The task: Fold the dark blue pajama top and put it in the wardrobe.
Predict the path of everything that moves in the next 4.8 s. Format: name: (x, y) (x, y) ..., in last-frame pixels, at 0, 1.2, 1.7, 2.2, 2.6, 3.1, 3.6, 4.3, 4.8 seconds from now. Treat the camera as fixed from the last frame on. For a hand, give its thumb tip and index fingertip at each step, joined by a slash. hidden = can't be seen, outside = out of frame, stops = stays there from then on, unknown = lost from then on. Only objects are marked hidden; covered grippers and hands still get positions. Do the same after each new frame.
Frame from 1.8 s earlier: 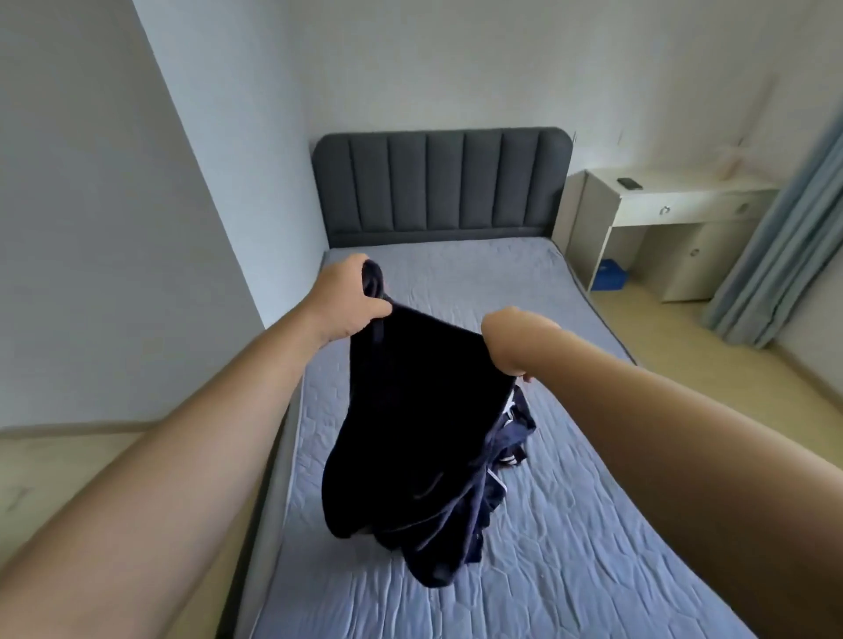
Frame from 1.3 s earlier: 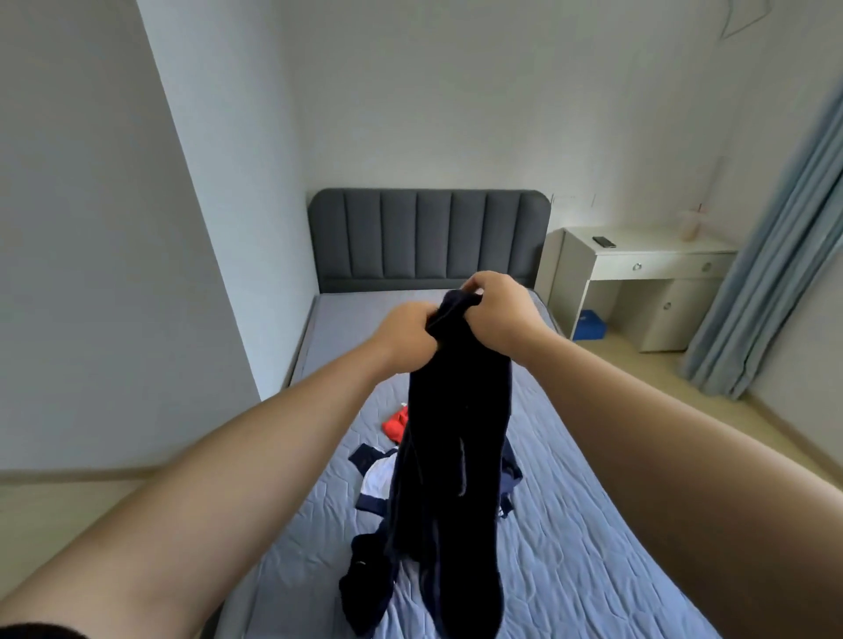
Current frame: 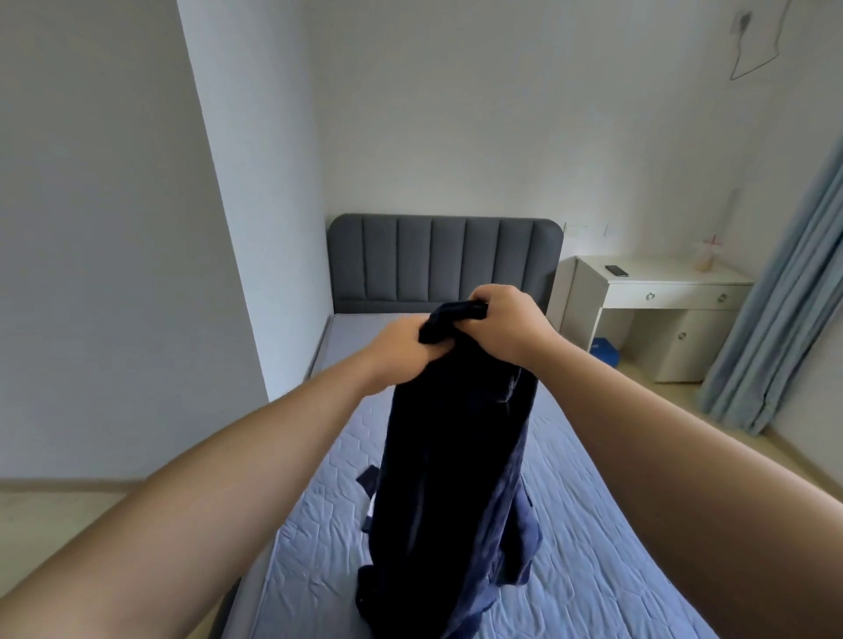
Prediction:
dark blue velvet pajama top: (448, 474) (419, 407) (433, 459) (442, 541) (417, 498) (411, 332) (388, 495) (384, 625) outside
left hand: (450, 347)/(454, 338) (243, 286)/(248, 272) (267, 343)/(268, 340) (265, 461)/(273, 467) (285, 400)/(280, 402) (266, 290)/(275, 278) (269, 531)/(290, 525) outside outside
right hand: (454, 314)/(471, 320) (599, 323)/(603, 309) (583, 380)/(580, 367) (450, 393)/(443, 424) (540, 398)/(544, 398) (545, 298)/(538, 282) (487, 533)/(481, 522) outside outside

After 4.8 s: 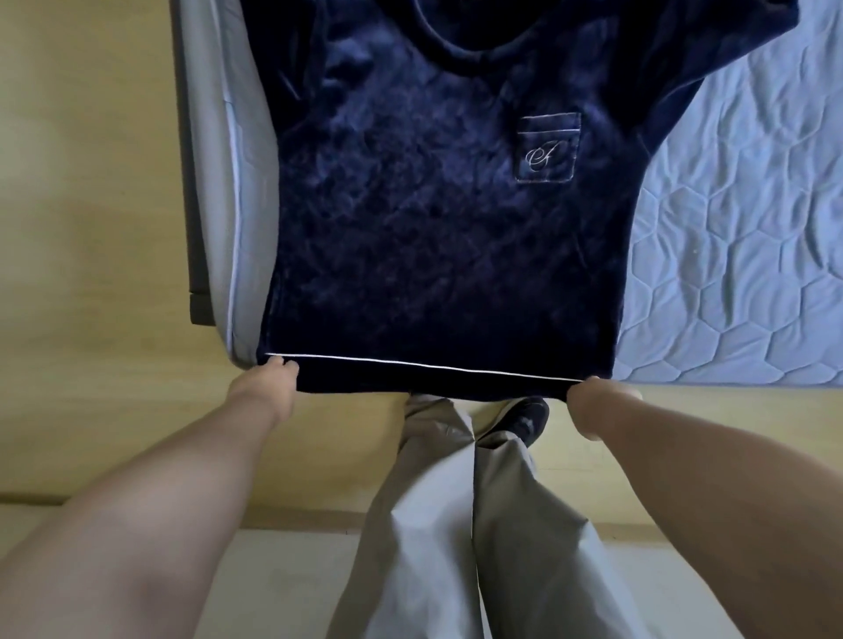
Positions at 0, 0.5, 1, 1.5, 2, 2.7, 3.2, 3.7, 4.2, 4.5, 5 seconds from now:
dark blue velvet pajama top: (448, 204) (463, 170) (534, 189) (555, 190) (572, 163) (621, 151) (634, 161) (638, 158) (505, 155) (488, 171) (474, 171)
left hand: (268, 391)/(287, 380) (448, 249)/(457, 244) (679, 35)/outside outside outside/(741, 6) outside outside (773, 7)/(712, 101) (568, 248)/(519, 234) (512, 264)/(520, 263) (524, 230)/(473, 238)
right hand: (598, 419)/(583, 407) (628, 238)/(642, 220) (716, 70)/(719, 61) (797, 35)/(778, 40) (810, 31)/(754, 24) outside outside (765, 137)/(765, 130) (618, 240)/(613, 226) (585, 239)/(586, 241) (557, 256)/(551, 262)

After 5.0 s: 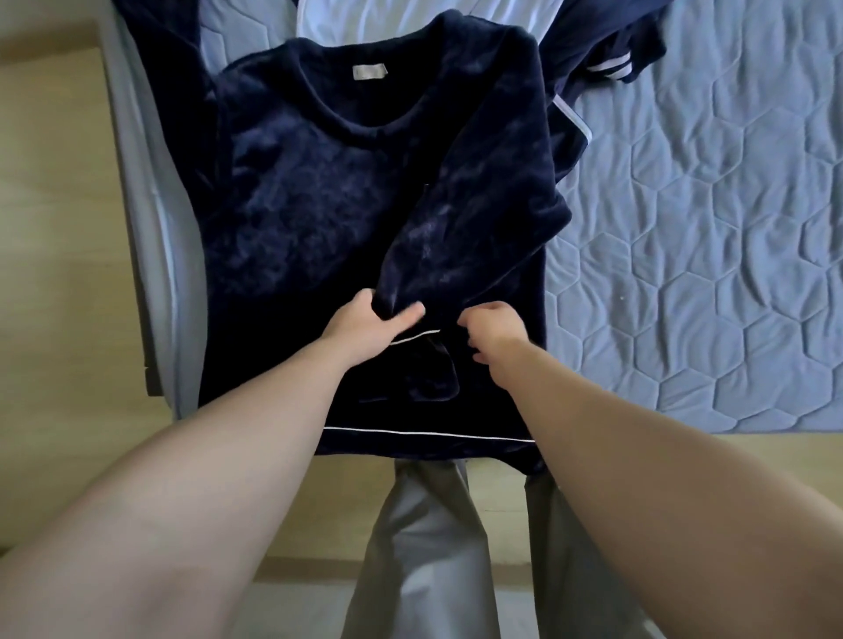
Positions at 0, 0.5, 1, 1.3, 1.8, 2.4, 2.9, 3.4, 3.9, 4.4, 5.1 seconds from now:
dark blue velvet pajama top: (375, 244) (381, 246) (393, 237) (405, 239) (408, 233) (375, 243) (369, 244) (364, 243) (364, 245) (373, 253) (362, 266)
left hand: (422, 302)/(387, 305) (363, 350)/(359, 339) (331, 306)/(321, 302) (473, 112)/(448, 120) (489, 60)/(473, 64) (305, 312)/(286, 316) (298, 313)/(286, 320) (260, 326)/(250, 336) (247, 327)/(237, 341) (260, 331)/(244, 340) (189, 121)/(191, 159)
right hand: (465, 321)/(465, 324) (485, 261)/(486, 269) (521, 217)/(514, 224) (509, 230)/(510, 230) (497, 217)/(500, 233) (405, 311)/(415, 314) (289, 375)/(296, 378) (312, 341)/(336, 379) (318, 311)/(345, 362) (363, 307)/(370, 277) (255, 215)/(254, 197)

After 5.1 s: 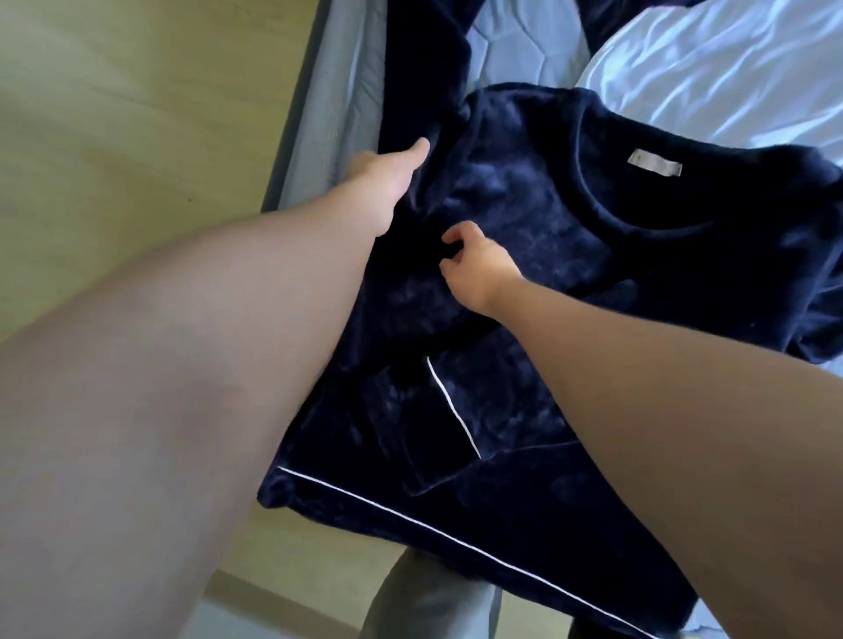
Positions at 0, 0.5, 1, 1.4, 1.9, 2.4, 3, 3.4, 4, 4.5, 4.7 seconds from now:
dark blue velvet pajama top: (540, 362) (519, 343) (514, 334) (547, 363) (578, 351) (565, 348) (586, 376) (561, 358) (567, 349) (546, 332) (547, 333)
left hand: (430, 131)/(391, 160) (338, 142)/(358, 133) (224, 93)/(269, 85) (437, 299)/(431, 279) (461, 312)/(418, 330) (422, 372)/(416, 371) (568, 465)/(553, 449) (576, 452)/(553, 465) (391, 241)/(409, 258) (374, 247)/(389, 253) (380, 246)/(393, 257)
right hand: (446, 258)/(447, 234) (410, 266)/(441, 249) (403, 269)/(439, 246) (520, 225)/(490, 259) (542, 350)/(537, 377) (543, 448)/(567, 412) (670, 481)/(652, 465) (680, 472)/(690, 445) (517, 207)/(545, 190) (497, 114)/(509, 116) (489, 115)/(494, 128)

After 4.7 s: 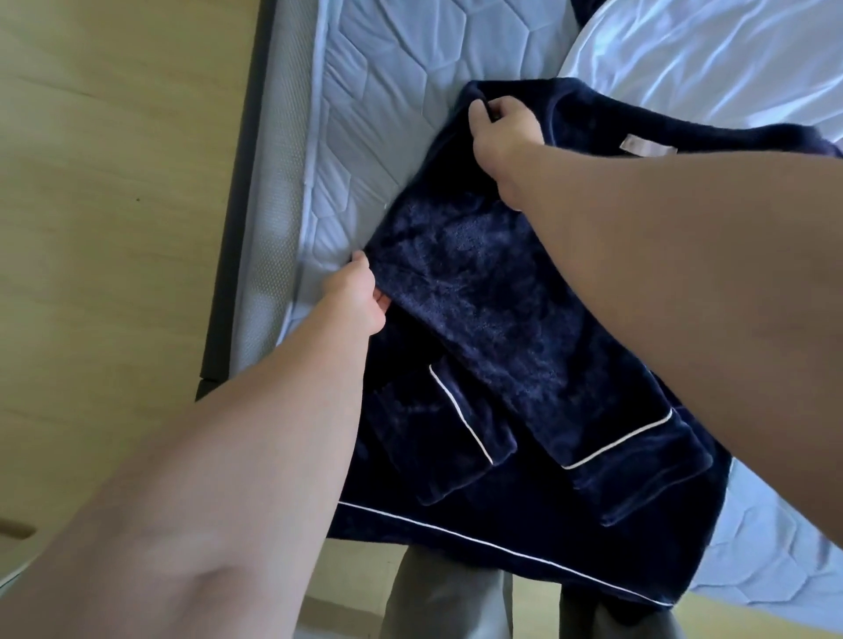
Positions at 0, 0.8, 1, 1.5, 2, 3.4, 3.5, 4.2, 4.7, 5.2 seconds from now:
dark blue velvet pajama top: (547, 329) (552, 325) (552, 325) (561, 337) (569, 349) (525, 500) (525, 500) (543, 504) (544, 345) (547, 349)
left hand: (364, 249)/(378, 259) (474, 261)/(455, 215) (498, 185)/(470, 160) (475, 137)/(466, 133) (447, 47)/(437, 51) (360, 454)/(338, 411) (382, 424)/(384, 370) (376, 398)/(365, 372) (474, 303)/(475, 241) (569, 397)/(555, 359)
right hand: (475, 101)/(479, 113) (582, 356)/(595, 364) (662, 316)/(673, 322) (810, 221)/(814, 210) outside (642, 556)/(648, 524) (664, 520)/(679, 482) (783, 488)/(775, 485) (717, 328)/(786, 301) (716, 368)/(718, 386)

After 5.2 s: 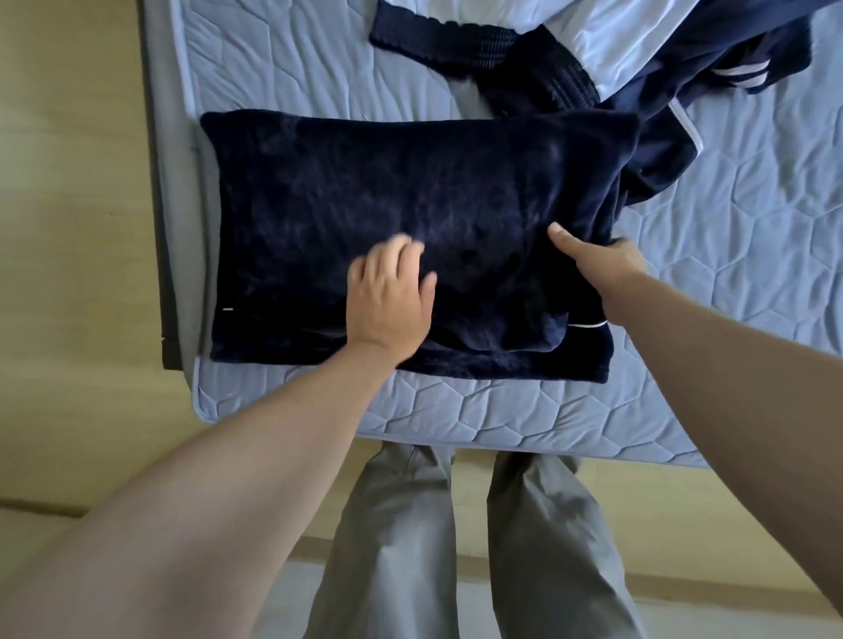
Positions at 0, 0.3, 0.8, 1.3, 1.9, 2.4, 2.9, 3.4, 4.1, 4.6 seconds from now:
dark blue velvet pajama top: (415, 244) (425, 251) (339, 246) (267, 225) (292, 234) (266, 230) (298, 235) outside hidden hidden
left hand: (431, 277)/(417, 249) (428, 195)/(399, 149) (332, 177)/(382, 199) (214, 255)/(247, 254) (242, 266)/(230, 274) (230, 167)/(227, 164) (204, 125)/(250, 188) unknown
right hand: (546, 222)/(572, 246) (527, 238)/(546, 232) (326, 219)/(362, 155) (218, 222)/(246, 160) (236, 197)/(240, 142) (267, 107)/(307, 76) (319, 147)/(360, 192) unknown

